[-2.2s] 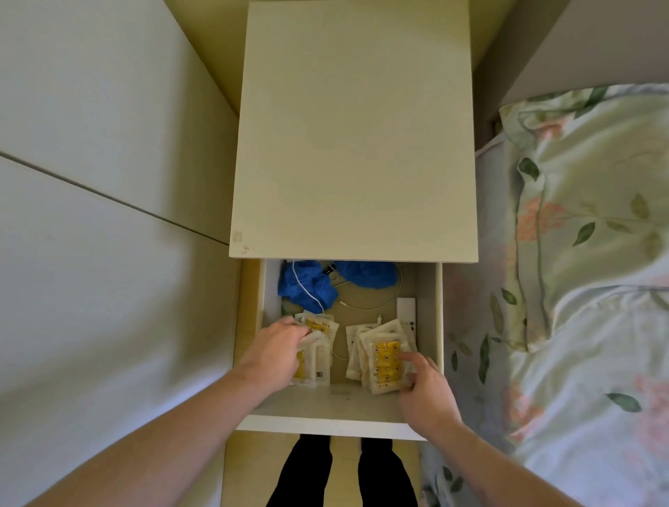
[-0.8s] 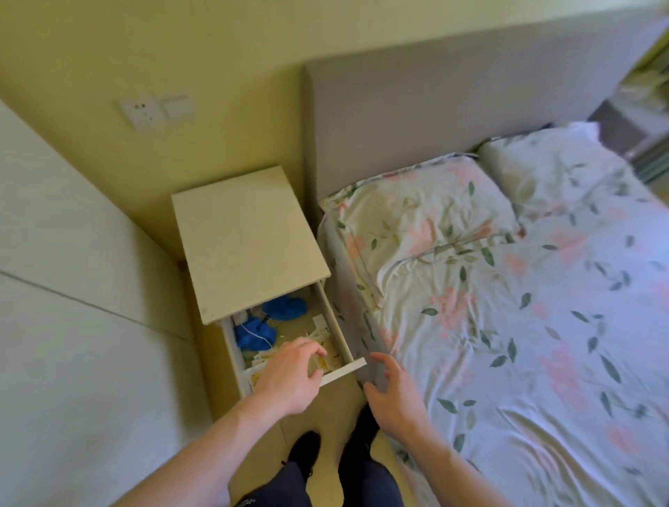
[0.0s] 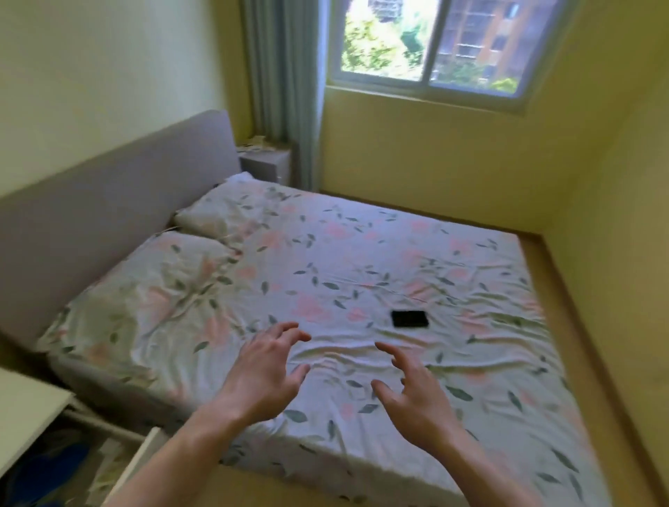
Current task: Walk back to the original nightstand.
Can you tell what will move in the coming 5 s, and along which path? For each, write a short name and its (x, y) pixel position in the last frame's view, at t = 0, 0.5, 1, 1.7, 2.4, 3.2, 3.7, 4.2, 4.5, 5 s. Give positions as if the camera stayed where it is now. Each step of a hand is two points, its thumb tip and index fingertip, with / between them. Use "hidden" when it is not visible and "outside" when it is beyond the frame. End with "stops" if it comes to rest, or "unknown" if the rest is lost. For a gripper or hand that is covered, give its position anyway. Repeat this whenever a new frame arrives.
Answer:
left hand: (311, 360)/(310, 331) (570, 356)/(566, 327) outside outside outside (624, 135)/(617, 128) (559, 124)/(553, 119) (524, 103)/(517, 99) (496, 102)/(490, 99) (461, 98)/(457, 94)
right hand: (374, 377)/(374, 339) outside outside outside outside (654, 131)/(647, 120) (593, 110)/(588, 100) (539, 99)/(534, 92) (509, 93)/(504, 88) (462, 85)/(455, 80)

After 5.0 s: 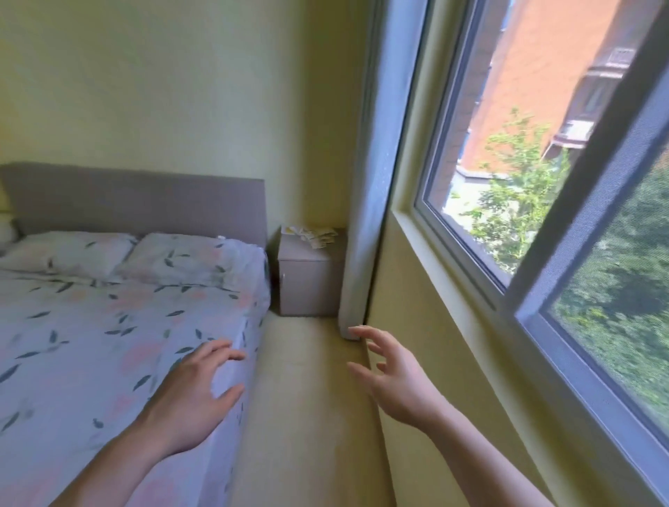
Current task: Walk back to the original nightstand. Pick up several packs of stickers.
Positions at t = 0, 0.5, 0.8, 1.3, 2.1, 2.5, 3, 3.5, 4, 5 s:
bunch of white sticker packs: hidden hidden hidden hidden hidden hidden (312, 226) (312, 229) (313, 226) (288, 225)
left hand: (243, 383)/(247, 357) (277, 242)/(278, 232) (294, 216)/(296, 209) (291, 194)/(291, 188) (300, 203)/(301, 203) (311, 224)/(315, 219) (311, 229)/(314, 230) (318, 232)/(315, 225) (317, 224)/(316, 224) (286, 225)/(286, 224)
right hand: (351, 365)/(351, 330) (341, 251)/(343, 234) (334, 226)/(335, 215) (323, 196)/(323, 188) (321, 203)/(323, 199) (324, 221)/(324, 214) (327, 235)/(327, 232) (323, 235)/(327, 231) (324, 235)/(328, 229) (304, 234)/(312, 229)

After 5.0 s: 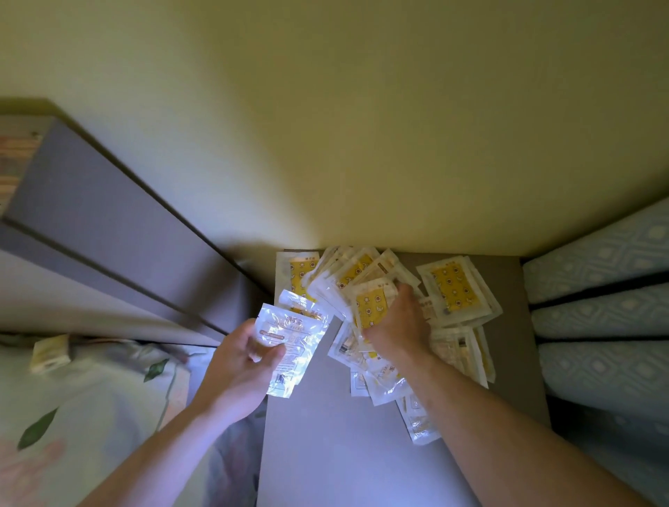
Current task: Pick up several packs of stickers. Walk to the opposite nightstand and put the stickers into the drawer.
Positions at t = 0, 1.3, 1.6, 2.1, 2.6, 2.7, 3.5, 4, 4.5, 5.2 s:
bunch of white sticker packs: (290, 342) (282, 369) (272, 393) (258, 410) (220, 481) outside hidden hidden hidden hidden
bunch of yellow-faced sticker packs: (373, 304) (384, 352) (380, 391) (356, 356) (393, 417) (425, 477) hidden hidden hidden hidden
left hand: (282, 344)/(282, 338) (268, 369)/(263, 369) (264, 391)/(250, 385) (248, 407)/(234, 395) (212, 480)/(174, 492) outside unknown
right hand: (365, 329)/(396, 288) (393, 367)/(394, 367) (392, 404)/(394, 398) (369, 357)/(372, 357) (416, 433)/(422, 446) outside unknown

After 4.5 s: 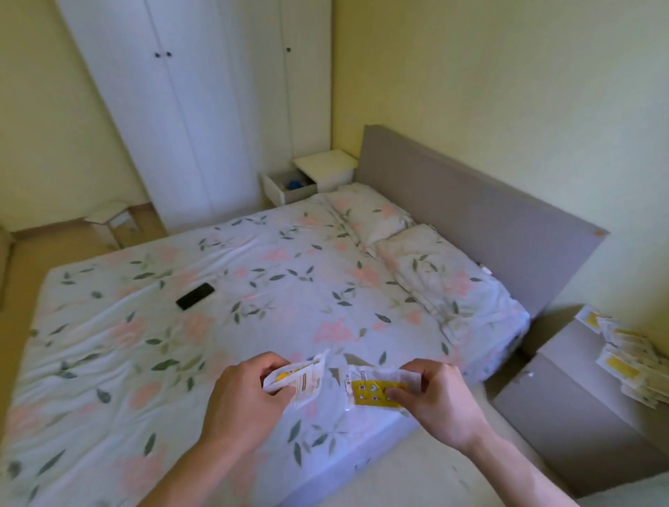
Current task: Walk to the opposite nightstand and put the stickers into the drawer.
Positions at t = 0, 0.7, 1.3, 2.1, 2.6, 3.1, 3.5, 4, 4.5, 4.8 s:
bunch of white sticker packs: (299, 381) outside outside outside outside outside outside (5, 122) (63, 115) (112, 118)
bunch of yellow-faced sticker packs: (378, 389) outside outside outside outside outside outside (36, 130) (71, 124) (119, 125)
left hand: (288, 390)/(290, 381) outside outside outside outside outside outside (5, 122)/(5, 118) (63, 115)/(65, 112) (110, 116)/(114, 116)
right hand: (393, 393)/(404, 396) (3, 388)/(11, 386) outside outside outside outside outside (37, 133)/(35, 129) (70, 126)/(70, 122) (117, 126)/(118, 125)

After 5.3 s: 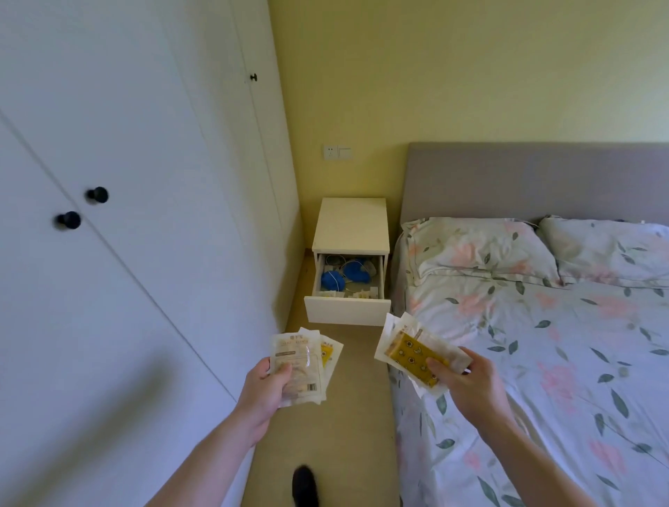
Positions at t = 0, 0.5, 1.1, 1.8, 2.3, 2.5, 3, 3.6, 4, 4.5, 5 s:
bunch of white sticker packs: (304, 366) (311, 280) (329, 248) (330, 279) (330, 285) (330, 286) (331, 284) (333, 287) stops
bunch of yellow-faced sticker packs: (417, 354) (392, 264) (395, 229) (371, 265) (370, 280) (368, 279) stops
left hand: (288, 368)/(295, 364) (299, 280)/(303, 280) (322, 248)/(322, 249) (325, 278)/(325, 280) (325, 289)/(323, 288) (327, 289)/(322, 288) (325, 287)/(323, 286) (328, 290)/(325, 289) (328, 293)/(325, 291) (330, 288)/(329, 289) (334, 299)/(341, 297)
right hand: (429, 361)/(432, 361) (403, 273)/(405, 274) (401, 240)/(404, 240) (376, 274)/(379, 274) (376, 287)/(379, 291) (374, 287)/(378, 291) (375, 284)/(378, 286) (378, 279)/(382, 280) (376, 279)/(379, 280) (379, 286)/(374, 286) (379, 285)/(372, 283)

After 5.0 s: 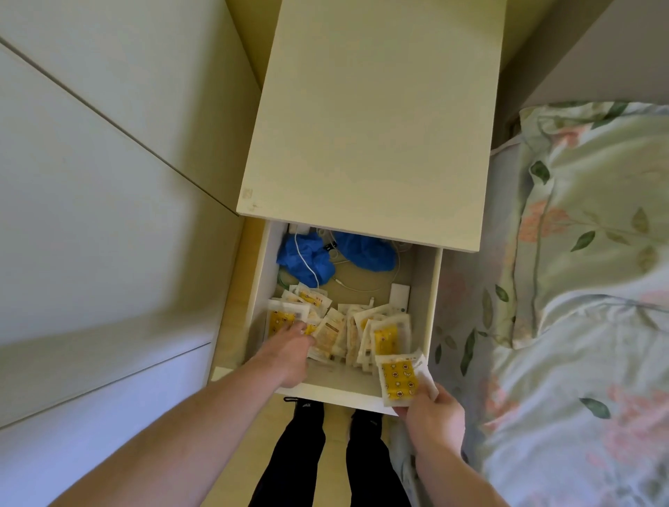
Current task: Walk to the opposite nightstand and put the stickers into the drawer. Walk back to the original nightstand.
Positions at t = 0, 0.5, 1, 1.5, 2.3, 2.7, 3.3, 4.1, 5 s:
bunch of white sticker packs: (298, 324) (301, 323) (321, 328) (301, 323) (279, 318) (279, 318) (279, 318) hidden hidden
bunch of yellow-faced sticker packs: (402, 378) (397, 336) (408, 328) (375, 321) (287, 325) (277, 328) (277, 328) hidden hidden
left hand: (299, 359)/(317, 336) (327, 339)/(322, 306) (315, 321)/(313, 326) (276, 323)/(278, 315) (258, 316)/(248, 328) (262, 304)/(260, 307) outside/(294, 429) unknown
right hand: (424, 392)/(403, 386) (422, 348)/(408, 343) (431, 342)/(420, 335) (393, 336)/(386, 332) (303, 338)/(299, 335) (310, 354)/(308, 328) outside/(412, 428) unknown

